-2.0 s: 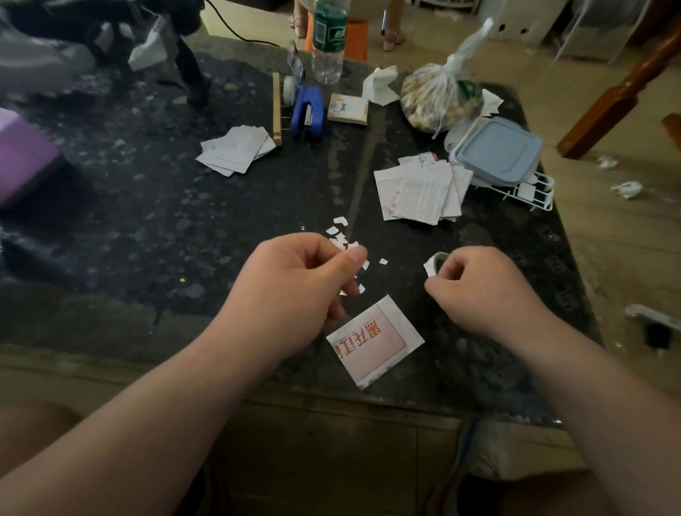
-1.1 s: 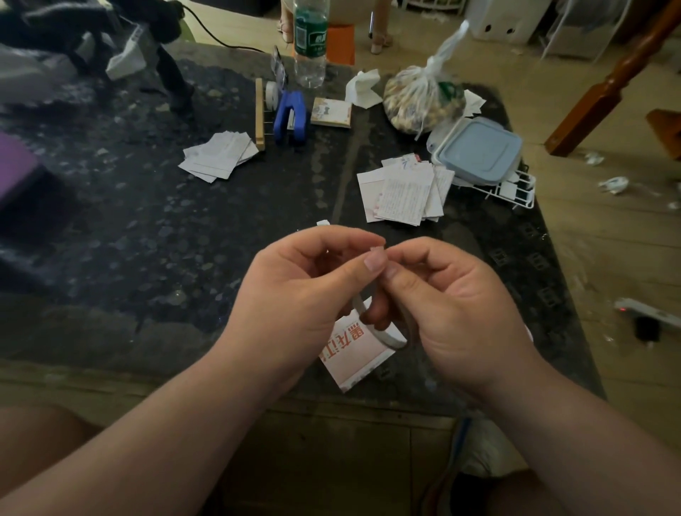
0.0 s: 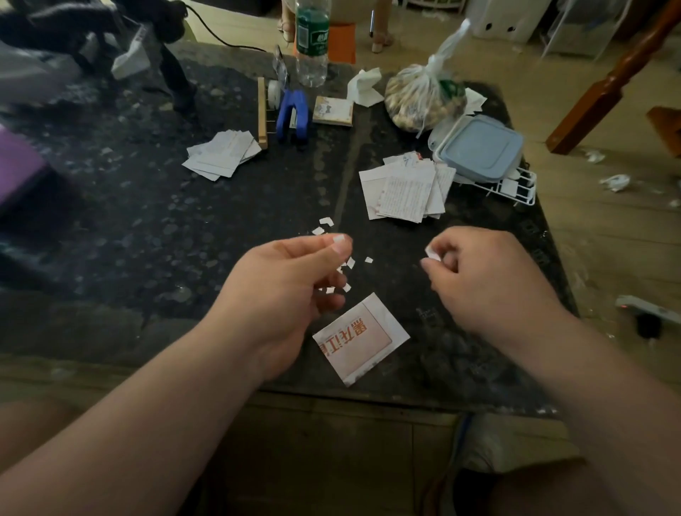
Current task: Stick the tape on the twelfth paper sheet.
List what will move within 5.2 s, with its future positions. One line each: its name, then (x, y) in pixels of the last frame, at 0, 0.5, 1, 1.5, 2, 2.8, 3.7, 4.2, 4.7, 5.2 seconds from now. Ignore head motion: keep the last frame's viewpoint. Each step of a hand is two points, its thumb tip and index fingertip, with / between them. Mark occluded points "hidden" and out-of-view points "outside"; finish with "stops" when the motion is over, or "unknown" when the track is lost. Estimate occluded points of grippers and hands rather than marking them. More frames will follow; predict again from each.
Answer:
white tape roll: (433, 254) (423, 271) (423, 275) (423, 281) stops
small piece of white tape: (339, 240) (368, 270) (377, 270) (386, 270) (390, 266) (397, 260) (395, 262) (393, 266) (391, 270) (389, 274)
left hand: (348, 245)/(351, 249) (374, 289)/(379, 283) (385, 296)/(399, 306) (368, 289)/(395, 274) (358, 297)/(404, 253) (349, 297)/(400, 251) (347, 296)/(398, 254) (350, 296)/(400, 260) (351, 296)/(397, 253) (382, 285)/(397, 272)
right hand: (423, 254)/(424, 253) (401, 274)/(410, 257) (382, 284)/(395, 293) (408, 239)/(421, 277) (396, 271)/(389, 291) (407, 270)/(389, 293) (404, 268)/(383, 289) (396, 271)/(390, 298) (394, 273)/(395, 285) (390, 273)/(391, 288)

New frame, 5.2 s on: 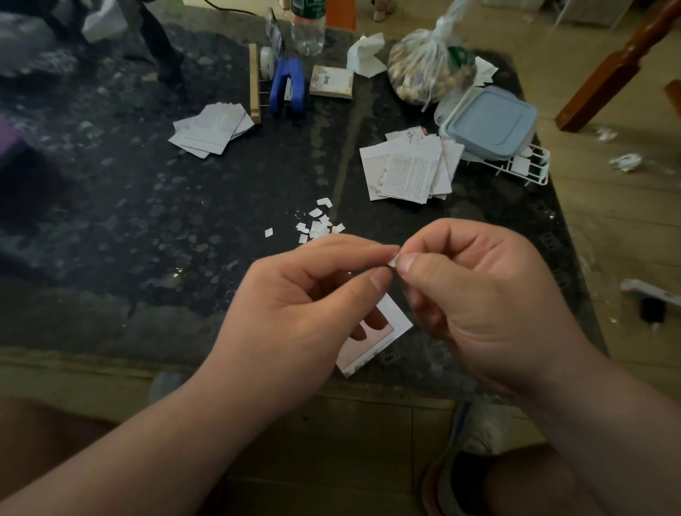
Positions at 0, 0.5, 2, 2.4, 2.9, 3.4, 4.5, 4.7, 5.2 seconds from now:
paper sheet with red characters: (372, 335) (372, 335) (372, 335) (372, 335) (357, 324) (396, 288) (445, 314) (451, 312) (465, 310)
left hand: (385, 273)/(402, 258) (374, 265)/(390, 266) (289, 242)/(297, 247) (295, 252)/(311, 276) (330, 319)/(317, 260) (377, 328)/(356, 270) (371, 292)/(390, 257) (371, 291)/(391, 256) (386, 298)/(388, 271)
right hand: (394, 259)/(395, 277) (387, 272)/(392, 288) (329, 258)/(332, 274) (349, 229)/(361, 245) (370, 320)/(389, 291) (397, 264)/(387, 260) (400, 256)/(400, 273) (399, 258)/(399, 278) (402, 262)/(411, 274)

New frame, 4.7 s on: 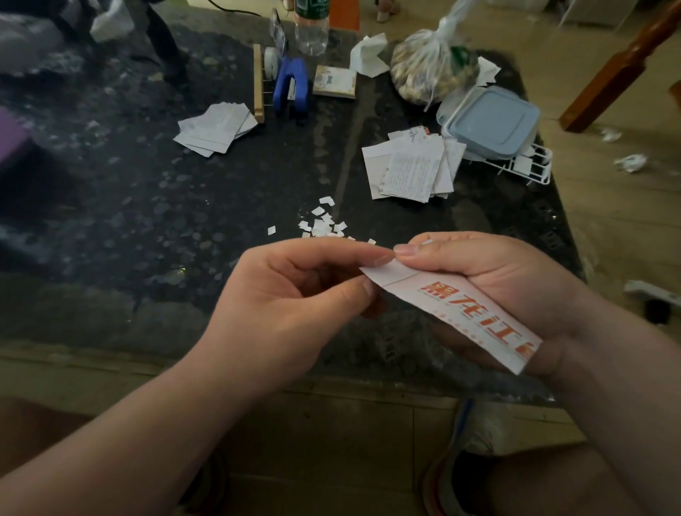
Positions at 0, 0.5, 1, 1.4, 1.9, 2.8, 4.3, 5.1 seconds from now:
paper sheet with red characters: (451, 309) (462, 306) (365, 219) (366, 270) (384, 311) (389, 270) (345, 257) (367, 304)
left hand: (372, 286)/(392, 251) (387, 293)/(388, 266) (326, 242)/(338, 254) (354, 277)/(367, 268) (341, 245)/(387, 279) (368, 274)/(387, 281) (291, 191)/(383, 270) (366, 273)/(360, 298)
right hand: (400, 254)/(400, 273) (402, 258)/(411, 269) (449, 192)/(436, 190) (359, 262)/(368, 266) (372, 248)/(371, 263) (396, 232)/(390, 239) (356, 246)/(354, 258) (441, 190)/(368, 247)

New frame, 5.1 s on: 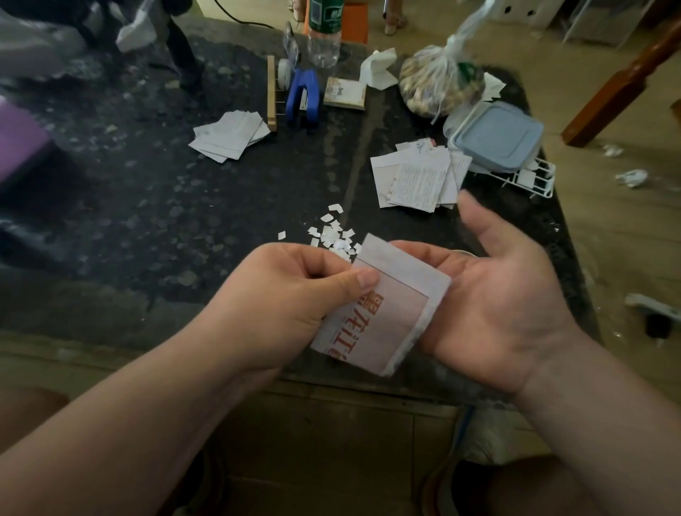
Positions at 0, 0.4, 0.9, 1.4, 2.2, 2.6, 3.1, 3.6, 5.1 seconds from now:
white tape roll: (463, 254) (463, 254) (463, 254) (432, 253) (421, 285) (413, 295) (372, 229) (438, 261) (448, 274)
paper sheet with red characters: (383, 306) (416, 271) (401, 340) stops
left hand: (378, 278)/(372, 302) (366, 286)/(372, 303) (349, 238)/(332, 278) (375, 243)/(352, 289) (415, 262)/(418, 250) (387, 242)/(396, 219) (338, 207)/(322, 224) (332, 224)/(338, 231) (384, 308)/(433, 260)
right hand: (451, 202)/(380, 253) (426, 242)/(415, 247) (367, 294)/(376, 257) (428, 277)/(433, 279) (405, 272)/(403, 234) (393, 247)/(372, 256) (335, 256)/(351, 282) (422, 266)/(439, 193) (419, 241)/(408, 229)

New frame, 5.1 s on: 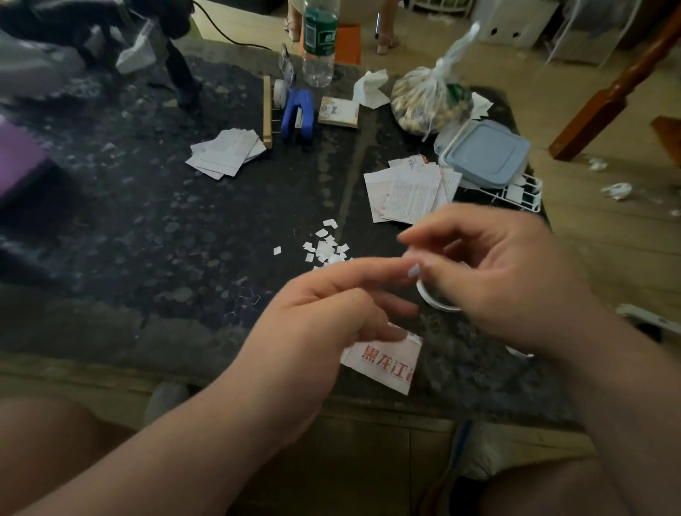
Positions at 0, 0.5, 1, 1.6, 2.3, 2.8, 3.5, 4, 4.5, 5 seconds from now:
small piece of white tape: (414, 270) (403, 264) hidden hidden (401, 261) (402, 258) (397, 270) (364, 269) hidden hidden
left hand: (377, 325)/(424, 278) (376, 302)/(411, 261) (366, 303)/(407, 251) (367, 303)/(403, 253) (366, 303)/(402, 250) (368, 302)/(404, 252) (390, 288)/(404, 268) (366, 288)/(370, 275) (266, 252)/(274, 267) (290, 269)/(290, 279)
right hand: (411, 259)/(400, 247) (416, 282)/(408, 295) (402, 264)/(399, 284) (411, 266)/(395, 276) (408, 267)/(393, 276) (399, 258)/(393, 276) (399, 278)/(392, 288) (365, 274)/(363, 286) (349, 252)/(352, 256) (358, 259)/(360, 261)

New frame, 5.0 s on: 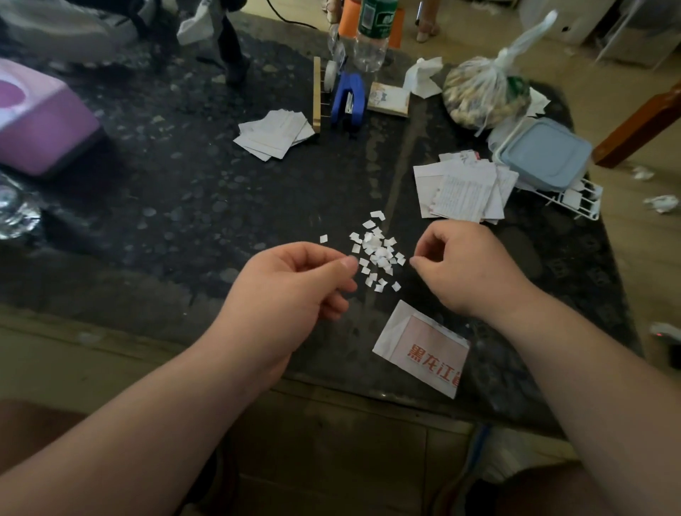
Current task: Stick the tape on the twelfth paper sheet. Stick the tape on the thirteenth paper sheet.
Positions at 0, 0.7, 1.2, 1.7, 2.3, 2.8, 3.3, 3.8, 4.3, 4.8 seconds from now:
paper sheet with red characters: (422, 348) (421, 330) (437, 311) (428, 320) (431, 294) (489, 273) (489, 284) (487, 284) (472, 270) (431, 252)
left hand: (353, 260)/(352, 270) (409, 331)/(402, 293) (420, 332)/(414, 290) (404, 287)/(376, 239) (392, 275)/(369, 239) (441, 271)/(433, 249) (443, 306)/(465, 267) (447, 310)/(462, 274) (444, 298)/(444, 296) (419, 280)/(430, 283)
right hand: (410, 254)/(414, 257) (449, 369)/(471, 355) (484, 277)/(461, 300) (464, 275)/(454, 309) (564, 233)/(499, 312) (456, 258)/(447, 257) (467, 282)/(459, 294) (462, 290)/(454, 301) (483, 269)/(477, 313) (435, 290)/(441, 284)

